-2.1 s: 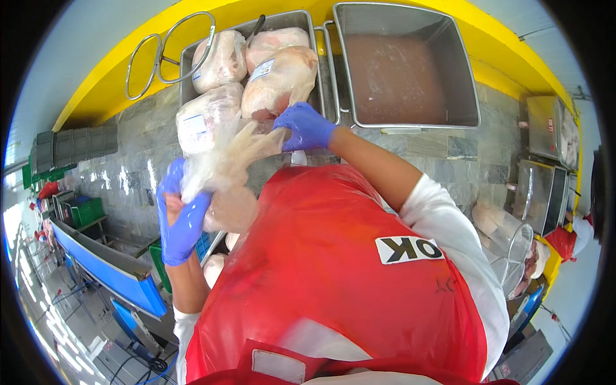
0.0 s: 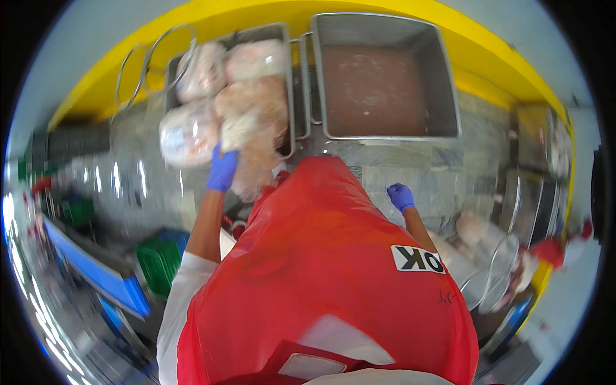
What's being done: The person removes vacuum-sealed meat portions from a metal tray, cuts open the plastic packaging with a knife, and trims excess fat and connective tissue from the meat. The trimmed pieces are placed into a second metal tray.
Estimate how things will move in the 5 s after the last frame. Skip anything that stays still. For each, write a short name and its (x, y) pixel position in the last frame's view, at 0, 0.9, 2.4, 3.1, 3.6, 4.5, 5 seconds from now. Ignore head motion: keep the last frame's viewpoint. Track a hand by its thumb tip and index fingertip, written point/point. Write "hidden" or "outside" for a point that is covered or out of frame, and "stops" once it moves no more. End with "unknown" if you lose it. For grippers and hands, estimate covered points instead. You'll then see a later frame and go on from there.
large raw pork portion: (255, 108) (252, 111) (238, 118) (238, 118) (238, 118) (238, 118) (269, 111)
clear plastic meat wrapping: (247, 150) (273, 112) (242, 141) (230, 113) (230, 120) (264, 129) (280, 129)
left hand: (228, 154)/(231, 148) (237, 113)/(223, 99) (218, 155)/(218, 153) (186, 158)/(185, 167) (172, 139)/(167, 152) (223, 139)/(206, 131) (249, 104)/(246, 106)
right hand: (385, 188)/(388, 187) (279, 93)/(284, 90) (211, 124)/(217, 120) (233, 141)/(229, 131) (266, 147)/(265, 144) (298, 156)/(304, 156) (298, 165)/(299, 162)

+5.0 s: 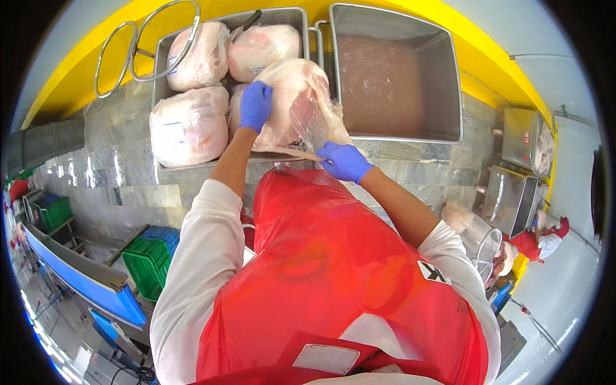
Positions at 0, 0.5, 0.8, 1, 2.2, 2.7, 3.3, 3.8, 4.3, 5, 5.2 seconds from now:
large raw pork portion: (293, 101) (292, 101) (292, 109) (292, 109) (282, 114) (286, 112) (282, 115) (284, 115) (273, 106) (278, 109) (260, 105)
clear plastic meat wrapping: (304, 122) (311, 132) (305, 139) (297, 147) (287, 148) (286, 153) (280, 145) (292, 153) (278, 146) stops
left hand: (270, 90)/(264, 91) (276, 106)/(262, 103) (289, 121)/(275, 123) (270, 168)/(260, 172) (258, 146)/(260, 149) (258, 153)/(264, 155) (249, 150)/(250, 154) (251, 147)/(246, 146) (254, 117)/(243, 112) (250, 128)/(251, 130) (248, 125)/(248, 130)
right hand: (324, 164)/(323, 160) (338, 173)/(333, 168) (333, 175)/(329, 172) (328, 179)/(327, 177) (302, 123)/(313, 132) (303, 124)/(303, 132) (296, 128)/(300, 130) (311, 139)/(315, 141) (295, 156)/(280, 133) (294, 161)/(282, 143) (279, 160)/(275, 138)

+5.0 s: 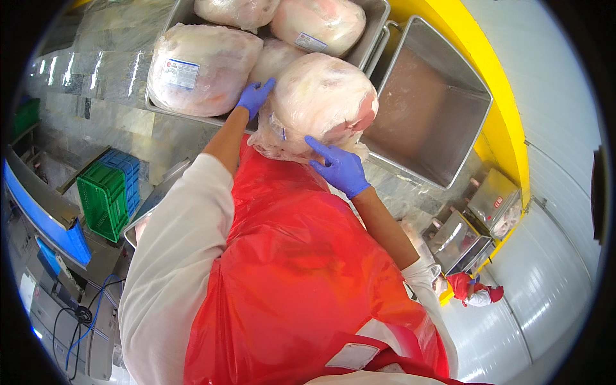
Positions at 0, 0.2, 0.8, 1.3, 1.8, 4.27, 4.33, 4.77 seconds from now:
large raw pork portion: (321, 102) (321, 105) (316, 100) (316, 100) (317, 104) (316, 93) (323, 80) (323, 80)
clear plastic meat wrapping: (294, 135) (292, 133) (292, 127) (294, 155) (321, 142) (274, 74) (277, 67) (296, 92)
left hand: (266, 91)/(266, 93) (266, 87)/(263, 91) (258, 114)/(262, 118) (232, 167)/(235, 172) (305, 82)/(289, 65) (234, 8)/(224, 11) (228, 18)/(216, 19) (259, 78)/(265, 55)
right hand: (313, 163)/(309, 140) (299, 158)/(305, 133) (290, 136)/(286, 127) (373, 164)/(372, 168) (367, 175)/(364, 175) (351, 51)/(364, 41) (343, 66)/(370, 57) (284, 75)/(291, 75)

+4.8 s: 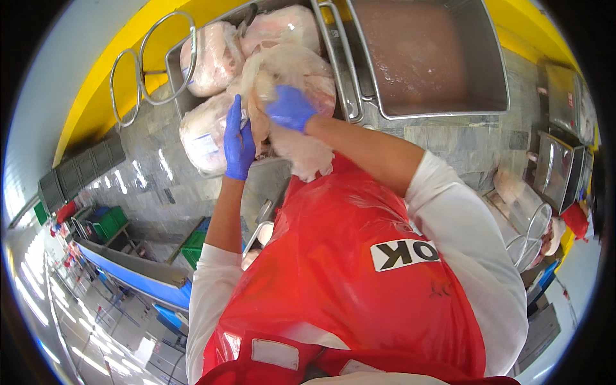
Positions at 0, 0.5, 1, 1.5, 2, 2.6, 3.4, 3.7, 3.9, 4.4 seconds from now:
large raw pork portion: (294, 87) (294, 87) (294, 87) (294, 87) (294, 87) (292, 93) (296, 126) (297, 117) (297, 121) (306, 117)
clear plastic meat wrapping: (281, 111) (244, 106) (285, 102) (248, 124) (251, 126) (269, 121) (269, 153) (276, 127) (281, 134) (273, 136)
left hand: (243, 121)/(235, 104) (243, 120)/(240, 116) (288, 96)/(294, 90) (235, 151)/(234, 137) (228, 143)/(225, 134) (296, 125)/(282, 130) (255, 173)/(252, 168) (248, 134)/(247, 127) (254, 153)/(253, 144) (272, 164)/(258, 166)
right hand: (264, 106)/(273, 101) (269, 113)/(264, 105) (309, 115)/(309, 109) (278, 128)/(271, 123) (297, 166)/(291, 156) (311, 115)/(316, 109) (264, 113)/(269, 108) (320, 102)/(322, 94) (343, 136)/(342, 125) (359, 133)/(360, 122)

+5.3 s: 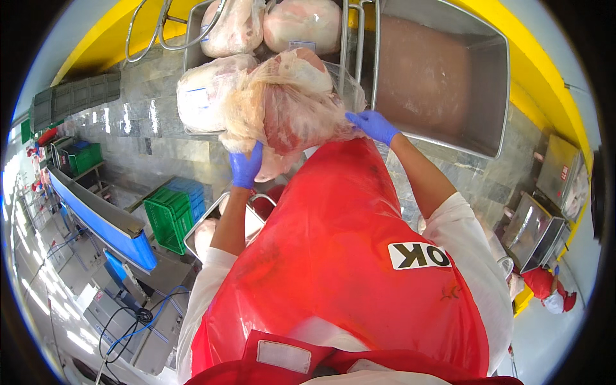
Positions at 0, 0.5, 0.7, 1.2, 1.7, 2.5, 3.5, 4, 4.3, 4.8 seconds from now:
large raw pork portion: (296, 101) (298, 109) (290, 116) (295, 118) (308, 62) stops
clear plastic meat wrapping: (265, 114) (266, 123) (269, 140) (273, 140) (252, 160) (239, 124) (254, 105) (257, 97) stops
left hand: (259, 142)/(250, 133) (255, 163)/(247, 159) (247, 169)/(246, 167) (254, 161)/(253, 155) (269, 121)/(274, 118) (218, 133)/(213, 133) (266, 88)/(258, 76) (260, 79)/(255, 57) (300, 76)/(290, 66) (271, 80)/(254, 48)
right hand: (349, 115)/(355, 118) (325, 62)/(322, 67) (327, 73)/(321, 75) (318, 140)/(310, 144) (333, 70)/(320, 75) (291, 133)/(285, 127) (392, 249)/(391, 247) (392, 254)/(390, 253) (393, 257)/(392, 256) (419, 215)/(419, 216)

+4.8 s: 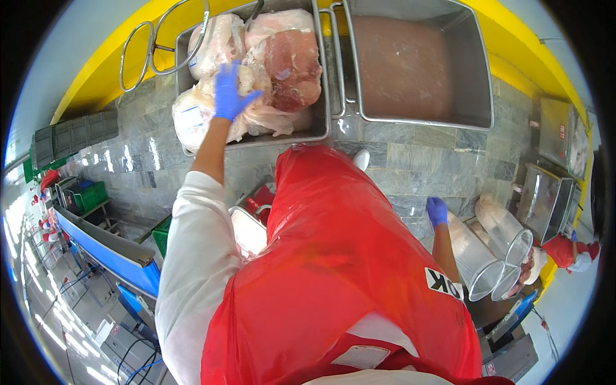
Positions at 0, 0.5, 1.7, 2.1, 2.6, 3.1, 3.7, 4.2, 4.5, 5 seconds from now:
large raw pork portion: (288, 70) (281, 73) (274, 67) stops
clear plastic meat wrapping: (243, 104) (225, 113) (218, 112) (218, 117) (212, 125) (213, 123) (220, 118) (219, 129) (219, 123) (221, 120)
black-handled knife: (252, 17) (252, 17) (268, 53) (267, 61) (222, 65) (235, 61) (241, 56) (209, 85) (223, 65) (241, 58)
left hand: (256, 91)/(235, 64) (264, 108)/(255, 105) (254, 109)/(243, 107) (258, 107)/(245, 106) (254, 106)/(242, 106) (253, 106)/(243, 107) (258, 109)/(247, 109) (261, 106)/(248, 106) (259, 108)/(247, 109) (258, 112)/(247, 111)
right hand: (426, 200)/(427, 201) (277, 52)/(277, 42) (313, 46)/(300, 37) (308, 48)/(294, 40) (237, 50)/(238, 51) (261, 41)/(255, 44) (271, 36)/(264, 37) (213, 81)/(213, 78) (243, 47)/(242, 47) (266, 39)/(263, 41)

